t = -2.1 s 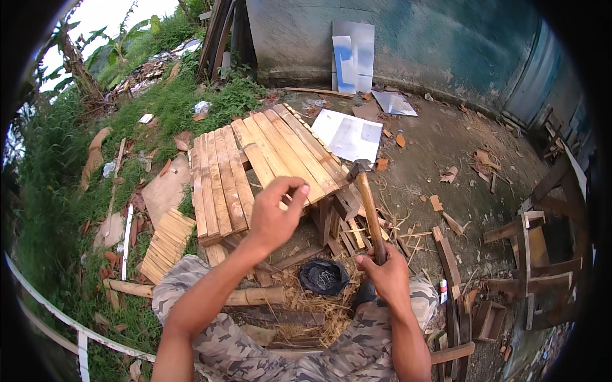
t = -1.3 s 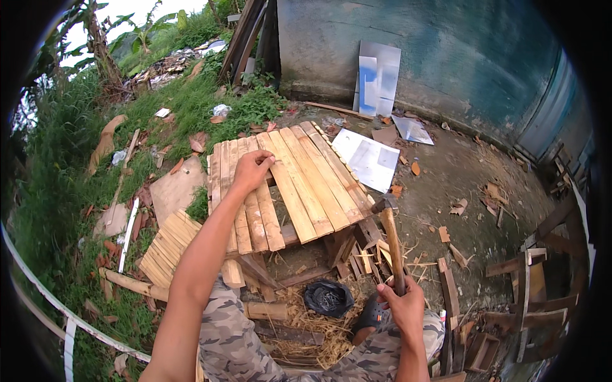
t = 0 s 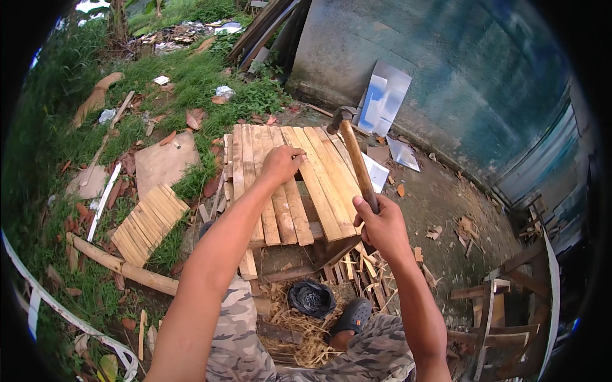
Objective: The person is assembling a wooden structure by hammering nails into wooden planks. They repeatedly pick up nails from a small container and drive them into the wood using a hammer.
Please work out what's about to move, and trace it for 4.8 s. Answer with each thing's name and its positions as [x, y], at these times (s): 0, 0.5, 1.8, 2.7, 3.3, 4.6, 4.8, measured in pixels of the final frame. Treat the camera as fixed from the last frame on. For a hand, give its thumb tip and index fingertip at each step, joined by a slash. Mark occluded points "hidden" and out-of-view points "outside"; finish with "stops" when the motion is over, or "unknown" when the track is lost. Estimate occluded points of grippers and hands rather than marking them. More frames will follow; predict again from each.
claw hammer with wooden handle: [357, 159] [333, 153] [334, 153] [335, 156] [326, 162] [325, 171] [340, 137]
left hand: [304, 158]/[300, 154] [303, 158]/[301, 154] [301, 158]/[296, 154] [300, 150]/[281, 138] [294, 148]/[283, 138] [295, 148]/[283, 138] unknown
right hand: [357, 198]/[358, 212] [334, 184]/[342, 201] [329, 194]/[338, 200] [336, 191]/[344, 202] [328, 191]/[338, 206] [324, 194]/[338, 213] [339, 173]/[346, 198]

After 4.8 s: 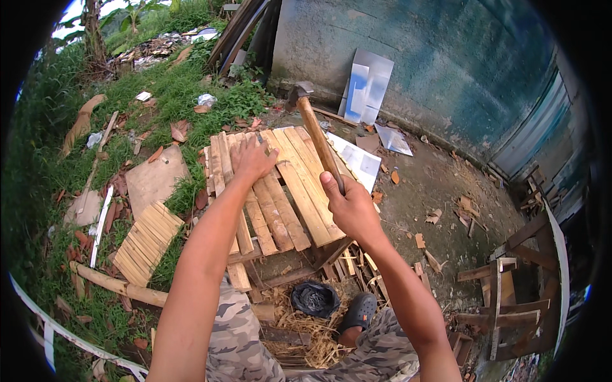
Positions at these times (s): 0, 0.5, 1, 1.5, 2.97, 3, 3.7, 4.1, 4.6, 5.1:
claw hammer with wooden handle: [318, 137] [311, 160] [310, 173] [326, 135] [389, 203] [389, 203] [384, 204] stops
right hand: [319, 176]/[331, 199] [317, 184]/[322, 212] [320, 186]/[326, 216] [332, 173]/[324, 204] [393, 229]/[381, 250] [393, 228]/[381, 248] [390, 229]/[378, 252] [389, 232]/[375, 256] [393, 235]/[380, 257] [391, 235]/[380, 257]

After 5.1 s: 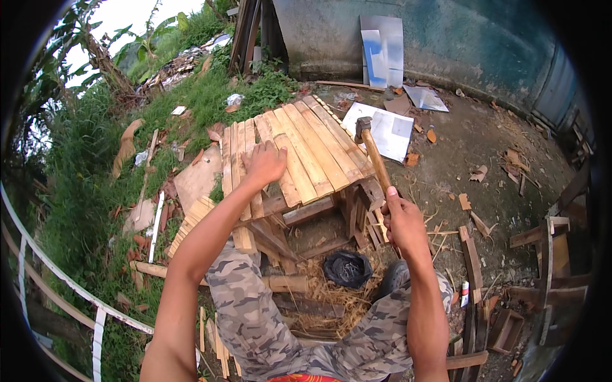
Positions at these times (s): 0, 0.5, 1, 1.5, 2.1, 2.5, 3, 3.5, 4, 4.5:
claw hammer with wooden handle: [377, 160] [376, 162] [372, 164] [377, 165] [377, 168] [397, 175] [405, 220] [399, 244] [404, 255] [401, 254]
left hand: [282, 151]/[268, 144] [279, 155]/[271, 151] [281, 156]/[271, 146] [308, 218]/[290, 174] [309, 211]/[298, 177] [318, 292]/[330, 281] [334, 269]/[333, 264] [339, 279]/[339, 276] [339, 275]/[337, 276] [338, 275]/[334, 274]
right hand: [389, 188]/[386, 215] [390, 189]/[385, 219] [385, 190]/[384, 218] [390, 193]/[388, 221] [390, 194]/[390, 224] [401, 203]/[408, 223] [415, 238]/[429, 246] [410, 260]/[422, 262] [419, 274]/[425, 273] [420, 272]/[422, 275]

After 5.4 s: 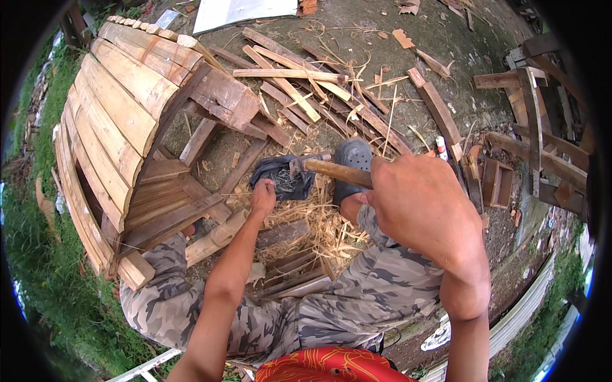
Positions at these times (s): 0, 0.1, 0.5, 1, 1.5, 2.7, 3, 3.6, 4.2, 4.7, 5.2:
claw hammer with wooden handle: [339, 172] [340, 172] [337, 173] [334, 175] [330, 176] [282, 185] [285, 180] [290, 188] [292, 192] [259, 168] [163, 154]
small steel nail: hidden hidden hidden hidden [283, 182] [112, 197] [121, 183] [120, 183] [117, 182] stops
left hand: [272, 182]/[270, 183] [275, 186]/[274, 186] [278, 184]/[276, 182] [282, 181]/[280, 180] [285, 180]/[280, 177] [109, 205]/[107, 193] [116, 192]/[117, 178] [116, 193]/[116, 179] [113, 189]/[114, 177] [114, 187]/[114, 174] [115, 190]/[102, 165]
right hand: [360, 205]/[393, 192] [359, 206]/[392, 193] [388, 198]/[392, 199] [366, 199]/[385, 190] [377, 195]/[381, 196] [313, 197]/[336, 179] [316, 197]/[340, 178] [325, 204]/[343, 184] [366, 224]/[365, 188] [367, 241]/[353, 200] [250, 228]/[252, 202]

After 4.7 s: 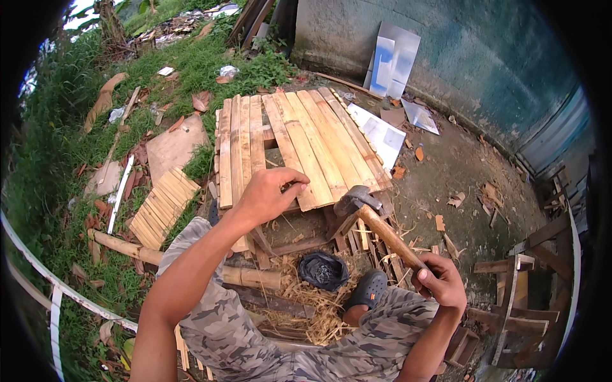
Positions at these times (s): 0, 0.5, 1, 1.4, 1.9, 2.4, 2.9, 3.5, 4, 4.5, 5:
claw hammer with wooden handle: [389, 237] [365, 205] [349, 210] [344, 209] [345, 210] [342, 213] [360, 204] [350, 208] [342, 213] [372, 201] [388, 195]
left hand: [302, 186]/[304, 181] [302, 189]/[304, 170] [304, 192]/[297, 151] [303, 193]/[295, 154] [302, 191]/[297, 155] [303, 191]/[299, 158] [303, 192]/[301, 161] [312, 148]/[284, 126] [317, 154]/[292, 131] stops
right hand: [418, 272]/[410, 266] [386, 250]/[378, 247] [370, 257]/[364, 256] [365, 261]/[360, 255] [366, 259]/[363, 253] [361, 260]/[361, 252] [372, 255]/[367, 254] [366, 255]/[363, 252] [362, 264]/[360, 260] [386, 252]/[378, 256] [398, 262]/[390, 257]

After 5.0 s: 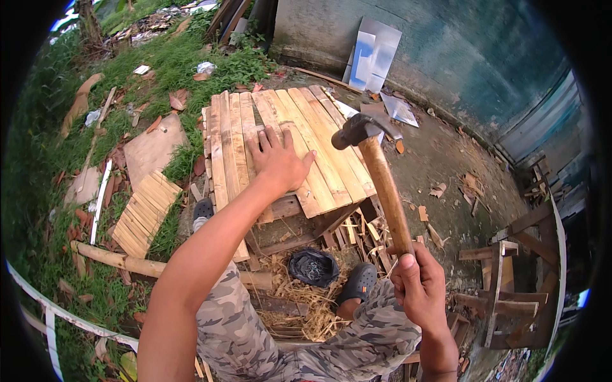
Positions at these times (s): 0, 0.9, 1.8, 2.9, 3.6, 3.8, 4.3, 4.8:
claw hammer with wooden handle: [387, 196] [388, 208] [341, 227] [423, 200] [416, 227] [421, 225] stops
left hand: [310, 153]/[282, 128] [311, 153]/[282, 128] [309, 154]/[282, 130] [305, 176]/[274, 152] [297, 297]/[297, 283] [299, 282]/[298, 278] [298, 273]/[298, 272] [295, 273]/[294, 271]
right hand: [401, 259]/[391, 254] [385, 266]/[373, 264] [359, 265]/[363, 269] [418, 225]/[406, 236] [397, 254]/[400, 243] [403, 253]/[405, 244] [409, 258]/[407, 248] [410, 256]/[408, 247]

